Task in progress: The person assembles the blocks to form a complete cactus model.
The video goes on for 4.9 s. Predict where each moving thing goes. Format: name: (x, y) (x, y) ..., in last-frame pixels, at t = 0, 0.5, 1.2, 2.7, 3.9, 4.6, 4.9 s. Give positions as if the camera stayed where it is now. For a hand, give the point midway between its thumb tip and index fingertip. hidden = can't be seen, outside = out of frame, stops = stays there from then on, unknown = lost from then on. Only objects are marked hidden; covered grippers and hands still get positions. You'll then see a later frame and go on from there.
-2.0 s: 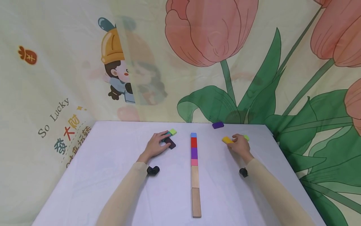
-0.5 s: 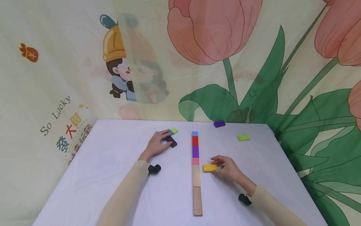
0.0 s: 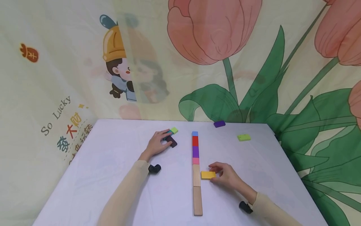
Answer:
lime green rectangular block: (244, 137) (244, 137) (244, 137) (234, 136) (213, 163) (213, 165) (213, 166)
right hand: (208, 174) (207, 176) (230, 147) (239, 133) (215, 158) (214, 161) (213, 162)

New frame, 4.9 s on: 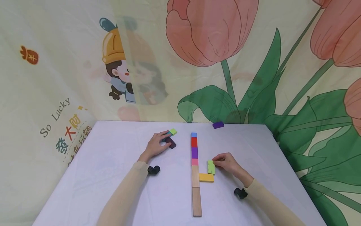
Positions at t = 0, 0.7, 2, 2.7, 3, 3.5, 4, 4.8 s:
dark purple rectangular block: (218, 125) (218, 125) (218, 125) (218, 125) (217, 126) (217, 126) (214, 124) (212, 149)
right hand: (212, 162) (212, 162) (220, 128) (220, 127) (222, 126) (220, 128) (217, 123) (212, 144)

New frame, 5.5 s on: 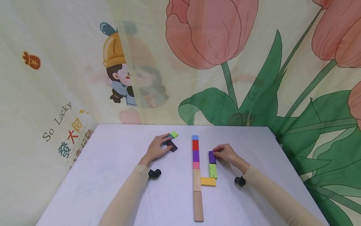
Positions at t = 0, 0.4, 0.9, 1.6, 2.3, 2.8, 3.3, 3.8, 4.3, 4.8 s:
dark brown rectangular block: (171, 146) (171, 146) (171, 146) (171, 146) (177, 153) (182, 163) (184, 165) stops
left hand: (171, 143) (171, 143) (171, 142) (170, 146) (174, 154) (179, 165) (182, 166) stops

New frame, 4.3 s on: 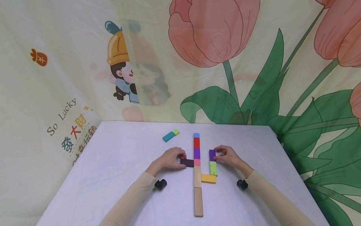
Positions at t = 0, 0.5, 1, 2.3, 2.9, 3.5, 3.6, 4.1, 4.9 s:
teal rectangular block: (168, 136) (168, 136) (170, 136) (178, 147) (182, 151) stops
left hand: (184, 164) (184, 164) (172, 136) (178, 141) (182, 146) (183, 148) (183, 148) (183, 148) (177, 134)

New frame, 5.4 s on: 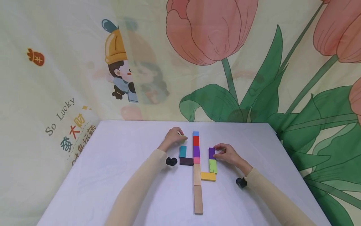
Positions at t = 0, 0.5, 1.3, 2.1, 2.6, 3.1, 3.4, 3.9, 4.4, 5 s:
left hand: (184, 138) (185, 142) (184, 142) (180, 137) (180, 136) (183, 142) (183, 144) (187, 151) stops

